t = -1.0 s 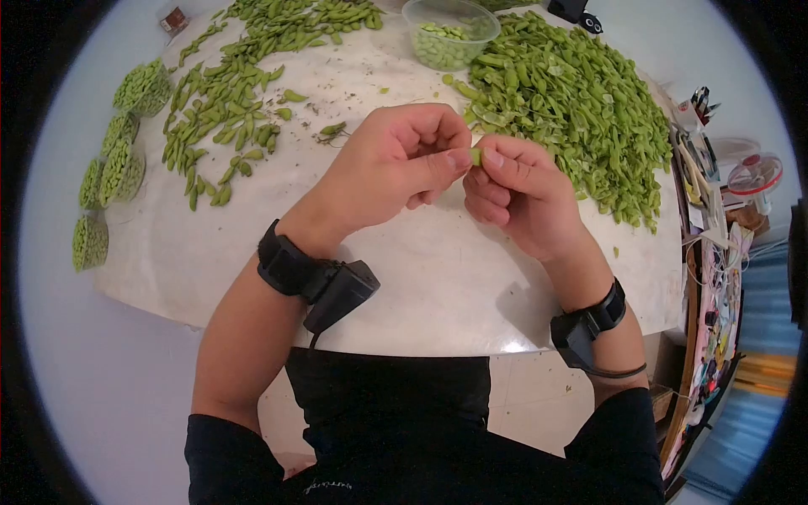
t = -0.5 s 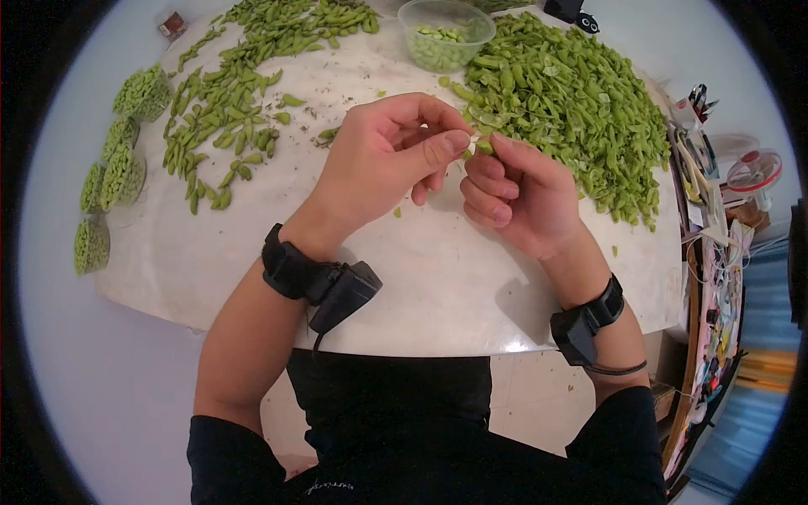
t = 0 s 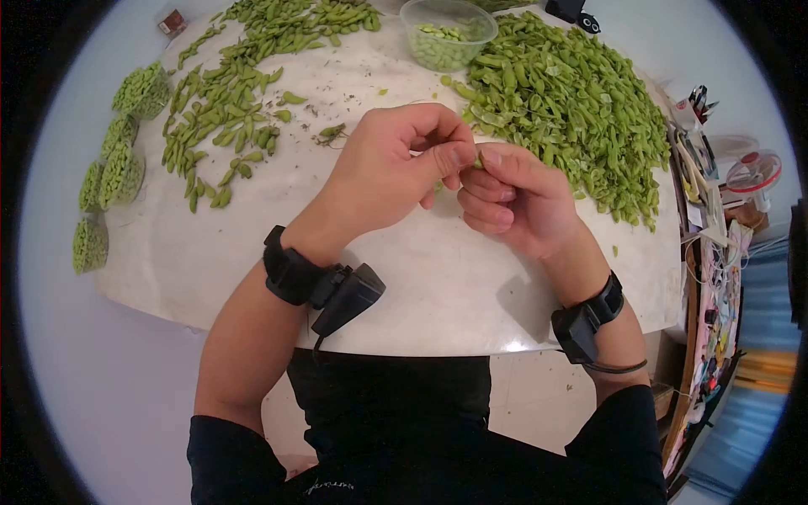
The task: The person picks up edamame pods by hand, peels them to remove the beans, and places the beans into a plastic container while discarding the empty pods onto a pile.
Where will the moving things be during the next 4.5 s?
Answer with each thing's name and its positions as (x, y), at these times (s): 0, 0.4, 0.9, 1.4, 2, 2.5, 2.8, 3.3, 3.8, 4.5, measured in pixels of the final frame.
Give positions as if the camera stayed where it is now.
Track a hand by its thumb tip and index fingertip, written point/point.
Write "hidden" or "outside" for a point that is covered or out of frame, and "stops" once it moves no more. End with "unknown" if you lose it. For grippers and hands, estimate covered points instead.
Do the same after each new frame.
green edamame pod: (478, 160) (476, 173) (488, 151) (483, 129) (472, 135) (474, 137) (478, 142) (479, 135) (472, 145) (478, 166)
left hand: (468, 148)/(463, 152) (472, 157)/(469, 163) (454, 125)/(449, 138) (459, 132)/(474, 107) (442, 146)/(451, 134) (452, 138)/(448, 132) (453, 134)/(457, 142) (457, 146)/(459, 131) (448, 147)/(454, 142) (454, 163)/(461, 169)
right hand: (491, 147)/(498, 183) (482, 166)/(469, 190) (489, 156)/(470, 158) (497, 137)/(483, 123) (491, 133)/(477, 128) (495, 137)/(478, 128) (497, 138)/(481, 129) (494, 137)/(486, 125) (487, 146)/(474, 135) (511, 150)/(477, 151)

